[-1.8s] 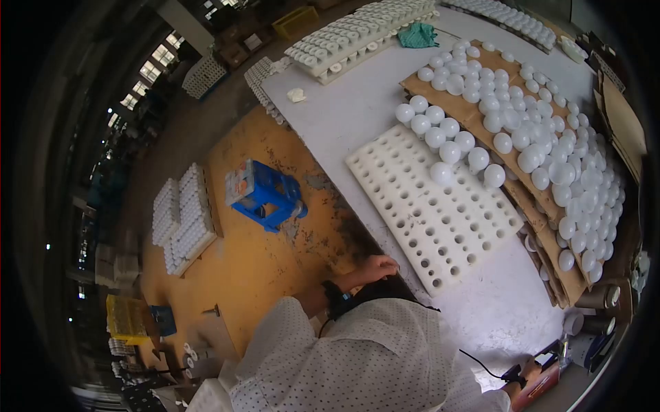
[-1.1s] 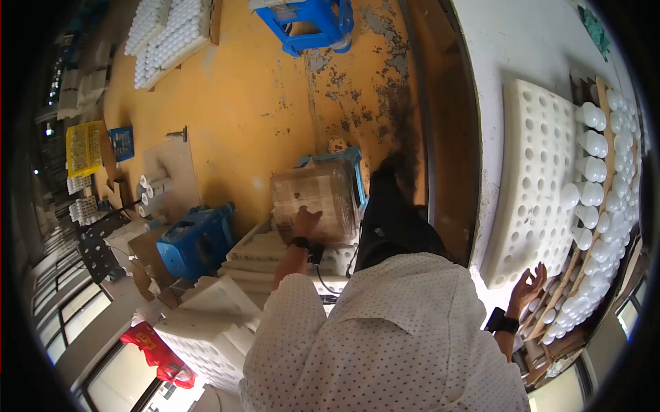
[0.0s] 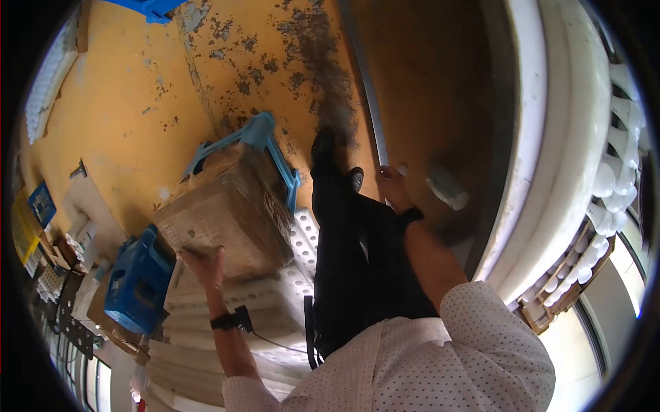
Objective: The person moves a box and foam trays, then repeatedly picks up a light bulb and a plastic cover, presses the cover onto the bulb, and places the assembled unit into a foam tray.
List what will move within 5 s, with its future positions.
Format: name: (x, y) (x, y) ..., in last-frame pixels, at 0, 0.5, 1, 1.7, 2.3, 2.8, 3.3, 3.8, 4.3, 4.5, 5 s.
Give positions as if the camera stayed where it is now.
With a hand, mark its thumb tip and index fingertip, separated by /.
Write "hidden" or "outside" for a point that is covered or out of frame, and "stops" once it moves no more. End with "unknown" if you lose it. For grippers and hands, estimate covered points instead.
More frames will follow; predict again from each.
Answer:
white plastic dome cover: (402, 170) (402, 170) (402, 170) (415, 157) (374, 101) (323, 141) (283, 153) (213, 307) (244, 364) (284, 342) (245, 380)
stack of white foam trays: (191, 376) (191, 376) (191, 376) (191, 376) (191, 376) (191, 376) (191, 376) (191, 376) (241, 355) (242, 345) (236, 343)
left hand: (218, 248)/(180, 247) (249, 270)/(211, 266) (246, 292)/(213, 290) (247, 285)/(218, 279) (231, 291)/(216, 284) (253, 308)/(237, 302) (272, 310)/(253, 305) outside (285, 367)/(277, 358) (281, 364)/(271, 362) (278, 355)/(270, 350)
right hand: (378, 175)/(379, 169) (403, 175)/(403, 176) (401, 173)/(411, 175) (407, 154)/(420, 158) (362, 102)/(378, 92) (322, 153)/(319, 111) (296, 167)/(265, 122) (217, 314)/(197, 293) (250, 368)/(239, 360) (296, 346)/(284, 338) (255, 376)/(227, 381)

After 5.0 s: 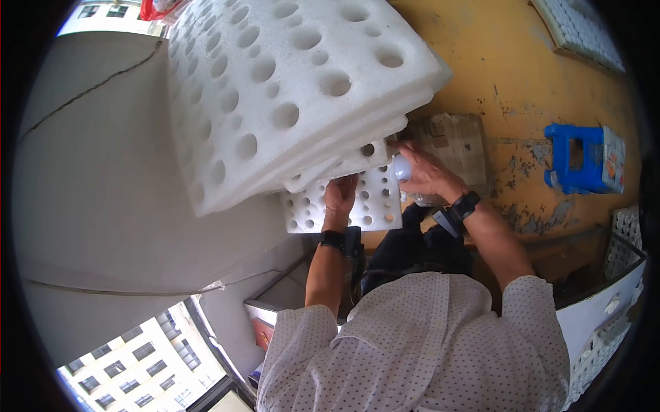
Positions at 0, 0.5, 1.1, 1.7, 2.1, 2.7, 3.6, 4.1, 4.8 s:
white plastic dome cover: (400, 168) (395, 173) (401, 176) (421, 215) (434, 240) (477, 252) (525, 264) (524, 304) (487, 325)
blue stool with taped cardboard box seat: (452, 151) (452, 151) (452, 151) (452, 151) (452, 151) (452, 151) (452, 151) (452, 151) (436, 162)
stack of white foam trays: (294, 98) (307, 83) (316, 70) (309, 139) (298, 143) (279, 127) (261, 115) (234, 67) (234, 67)
left hand: (335, 171)/(341, 164) (336, 178)/(339, 165) (334, 175)/(341, 166) (329, 236)/(343, 227) unknown
right hand: (403, 182)/(394, 141) (396, 188)/(370, 151) (402, 193)/(375, 163) (402, 269)/(395, 263) (442, 258)/(423, 234) (420, 199)/(406, 177) (535, 274)/(538, 255) (534, 327)/(545, 319) (458, 370)/(453, 381)

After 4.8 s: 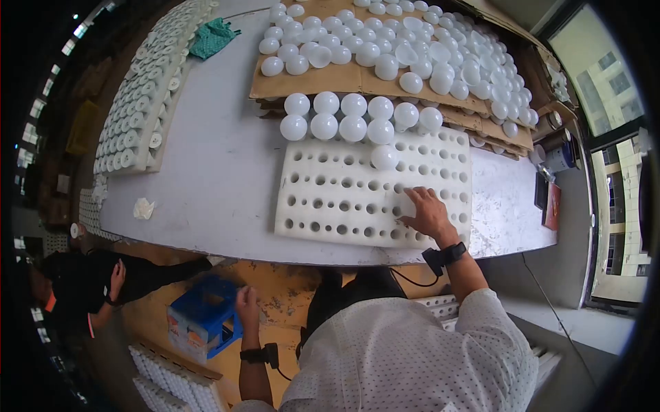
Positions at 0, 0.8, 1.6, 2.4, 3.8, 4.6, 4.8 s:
white plastic dome cover: (365, 258) (413, 221) stops
blue stool with taped cardboard box seat: (383, 345) (397, 326) (385, 348) hidden hidden hidden hidden
white foam tray holding bulbs: (373, 187) (373, 187) (373, 187) (373, 187) (373, 197) (368, 195) (364, 200)
left hand: (254, 289)/(253, 285) (259, 205)/(270, 206) (250, 212)/(255, 205) (246, 218)/(258, 213) (279, 257)/(282, 248) (268, 263)/(271, 251) (266, 267)/(268, 258)
right hand: (405, 221)/(406, 190) (406, 333)/(412, 326) (366, 320)/(368, 320) (377, 279)/(376, 280) (468, 238)/(462, 225) (461, 154)/(458, 140) (455, 151)/(456, 135)

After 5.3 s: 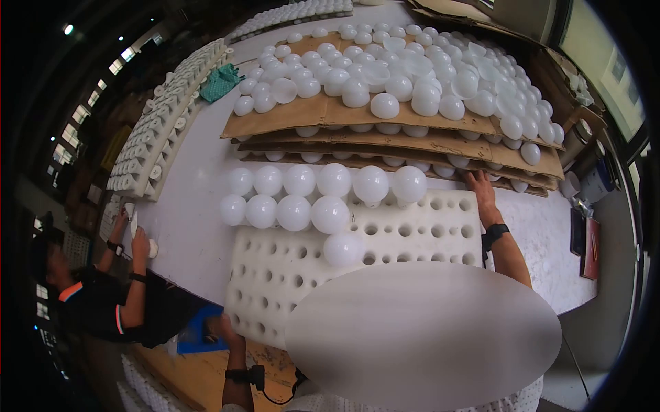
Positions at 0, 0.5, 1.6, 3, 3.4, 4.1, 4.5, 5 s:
white plastic dome cover: hidden hidden hidden (528, 176) (524, 172) (504, 215) (502, 267) (501, 276)
left hand: (222, 315)/(232, 306) (221, 311)/(232, 301) (324, 342)/(325, 321) (333, 353)/(324, 323) (309, 350)/(293, 325) (239, 312)/(224, 294) (234, 310)/(233, 298) (217, 312)/(230, 300)
right hand: (467, 190)/(466, 174) (469, 201)/(468, 185) (454, 142)/(446, 132) (490, 188)/(492, 170) (514, 176)/(535, 159) (498, 216)/(516, 203) (512, 264)/(500, 257) (511, 271)/(493, 262)

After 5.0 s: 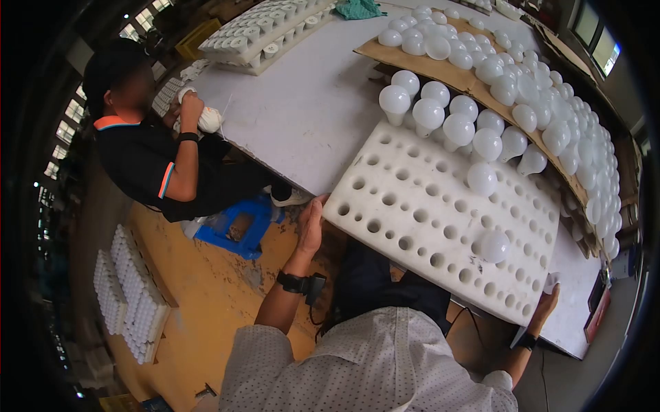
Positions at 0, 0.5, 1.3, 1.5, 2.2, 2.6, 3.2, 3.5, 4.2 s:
white plastic dome cover: (551, 282) (553, 285) (562, 297) (564, 300) (544, 326) (533, 257) (481, 255) (494, 252) (467, 255)
white LED bulb body: (187, 96) (187, 96) (187, 96) (187, 96) (283, 70) (295, 85) (459, 240) (485, 232) (460, 230)
left hand: (316, 201)/(330, 196) (342, 298)/(337, 295) (338, 276)/(333, 279) (313, 248)/(310, 254) (290, 80)/(279, 82) (298, 97)/(301, 93) (426, 284)/(441, 255) (445, 278)/(457, 259) (430, 276)/(428, 258)
right hand: (557, 283)/(546, 270) (556, 289)/(552, 282) (554, 281)/(544, 276) (569, 306)/(567, 295) (549, 333)/(561, 320) (542, 270)/(551, 246) (486, 277)/(486, 228) (503, 275)/(492, 226) (446, 284)/(466, 229)

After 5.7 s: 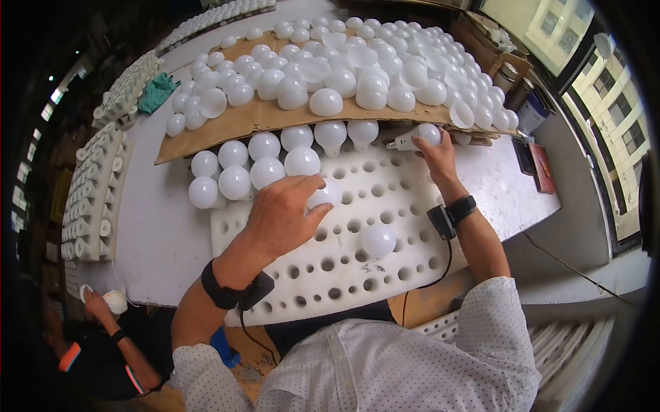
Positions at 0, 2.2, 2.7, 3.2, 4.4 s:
white plastic dome cover: (427, 136) (392, 127) stops
white LED bulb body: (405, 142) hidden (382, 143) stops
white plastic dome cover: hidden hidden (396, 186) (436, 189) (332, 304)
white LED bulb body: hidden (133, 265) (165, 235) (169, 230) (296, 327)

